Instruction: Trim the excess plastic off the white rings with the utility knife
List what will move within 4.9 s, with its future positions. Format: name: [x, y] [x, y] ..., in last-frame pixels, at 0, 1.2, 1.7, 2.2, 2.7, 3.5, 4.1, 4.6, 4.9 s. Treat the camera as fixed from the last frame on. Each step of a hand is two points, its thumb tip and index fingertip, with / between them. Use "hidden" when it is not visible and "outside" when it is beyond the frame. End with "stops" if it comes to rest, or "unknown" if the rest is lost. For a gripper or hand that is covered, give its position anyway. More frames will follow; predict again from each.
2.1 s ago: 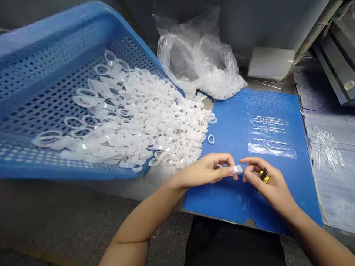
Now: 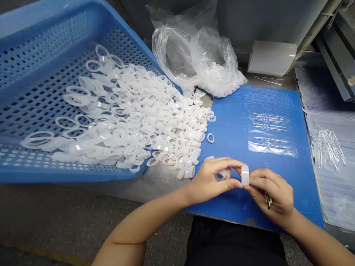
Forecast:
yellow and black utility knife: [268, 199] [257, 194] [266, 191] [266, 184] [261, 182] [264, 184] [265, 184] [262, 180] [260, 180]
white plastic ring: [245, 175] [233, 186] [239, 182] [239, 181] [240, 184] [241, 175] [240, 173] stops
left hand: [247, 186]/[247, 169] [241, 173]/[230, 182] [245, 192]/[235, 180] [245, 187]/[237, 183] [241, 187]/[239, 192] [245, 180]/[239, 171] [243, 179]/[242, 170] [245, 181]/[241, 170] [245, 182]/[242, 170]
right hand: [247, 183]/[242, 188] [239, 193]/[231, 199] [246, 191]/[238, 188] [245, 182]/[240, 181] [238, 182]/[248, 188] [244, 179]/[248, 172] [242, 178]/[246, 180] [241, 176]/[240, 178] [240, 174]/[237, 180]

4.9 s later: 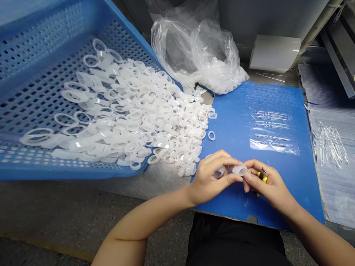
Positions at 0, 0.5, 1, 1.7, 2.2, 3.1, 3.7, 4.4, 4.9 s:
yellow and black utility knife: [262, 178] [266, 184] [262, 190] [263, 189] [260, 176] [260, 200] stops
left hand: [247, 180]/[244, 167] [247, 174]/[250, 164] [244, 174]/[247, 168] [243, 171]/[247, 164] stops
right hand: [241, 172]/[239, 177] [244, 175]/[246, 175] [245, 177]/[252, 190] [246, 176]/[249, 182] [251, 173]/[251, 177] [245, 169]/[245, 187] stops

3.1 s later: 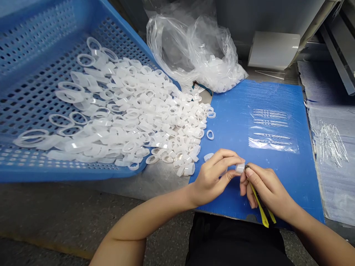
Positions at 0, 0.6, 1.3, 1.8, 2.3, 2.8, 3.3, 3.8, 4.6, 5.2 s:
yellow and black utility knife: [259, 199] [258, 199] [258, 199] [258, 200] [265, 200] [262, 180] [261, 169] [260, 171] [257, 180] [256, 183]
white plastic ring: [240, 168] [240, 168] [241, 169] [241, 169] [238, 162] [236, 159] [231, 159] hidden hidden hidden
white plastic ring: [210, 134] [210, 134] [210, 134] [210, 134] [210, 134] [210, 134] [210, 134] [210, 134] [240, 163] [239, 165]
left hand: [238, 170]/[246, 164] [239, 170]/[247, 165] [239, 170]/[247, 165] [239, 170]/[247, 165] [241, 167]/[243, 160] [237, 159]/[241, 151] [236, 153]/[243, 150] [223, 147]/[220, 154] [242, 158]/[236, 165] [241, 159]/[235, 167]
right hand: [243, 168]/[244, 187] [243, 168]/[243, 186] [242, 168]/[243, 187] [243, 168]/[243, 186] [243, 169]/[244, 188] [249, 166]/[252, 176] [249, 164]/[247, 171] [248, 165]/[245, 171] [239, 169]/[238, 174] [238, 172]/[239, 180]

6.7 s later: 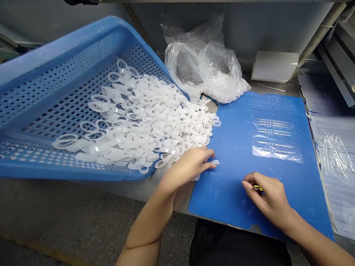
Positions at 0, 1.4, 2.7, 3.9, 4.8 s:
yellow and black utility knife: [258, 189] [269, 187] [260, 185] [270, 184] [268, 187]
white plastic ring: [214, 163] [256, 172] hidden hidden hidden
white plastic ring: [217, 123] [217, 123] [213, 117] [259, 171] [257, 172]
left hand: [215, 163]/[213, 162] [243, 165]/[241, 166] [218, 125]/[221, 127] [251, 165]/[246, 172] [256, 172]/[252, 173]
right hand: [245, 181]/[245, 189] [264, 168]/[257, 175] [247, 179]/[243, 180] [253, 169]/[258, 175] [257, 169]/[259, 177]

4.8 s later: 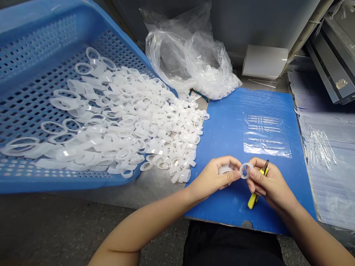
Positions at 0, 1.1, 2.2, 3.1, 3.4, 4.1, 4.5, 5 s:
white plastic ring: [246, 171] [237, 166] [237, 171] [239, 171] [242, 172] [239, 171] hidden hidden
left hand: [246, 171]/[242, 172] [235, 157]/[243, 168] [239, 162]/[244, 172] [241, 164]/[235, 169] [243, 169]/[244, 168] [247, 178]/[245, 166] [227, 101]/[229, 102] [229, 61]/[223, 58]
right hand: [247, 168]/[249, 176] [248, 166]/[247, 168] [253, 179]/[251, 181] [243, 173]/[241, 174] [242, 176]/[242, 181] [242, 176]/[239, 182] [246, 173]/[241, 170] [247, 176]/[239, 173]

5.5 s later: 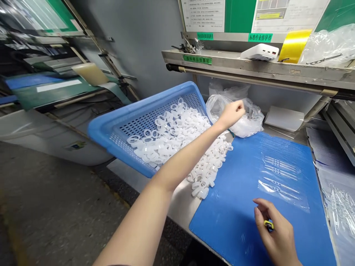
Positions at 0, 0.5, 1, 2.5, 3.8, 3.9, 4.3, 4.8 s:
yellow and black utility knife: [268, 225] [266, 220] [266, 221] [264, 224] [264, 222] [265, 221] [267, 214] [264, 215]
white plastic ring: hidden hidden hidden [228, 170] [229, 170] [227, 172] [251, 190] [251, 191]
left hand: [241, 110]/[244, 115] [176, 135]/[183, 136] [219, 157]/[221, 153] [190, 196]/[194, 180] [227, 178]/[227, 177] [229, 179]/[231, 178] [258, 193]/[257, 192] [253, 199]/[256, 195]
right hand: [257, 210]/[251, 205] [253, 209]/[250, 204] [253, 209]/[250, 204] [252, 211]/[248, 208] [252, 209]/[247, 208] [253, 209]/[248, 207] [255, 192]/[256, 198] [259, 194]/[256, 201]

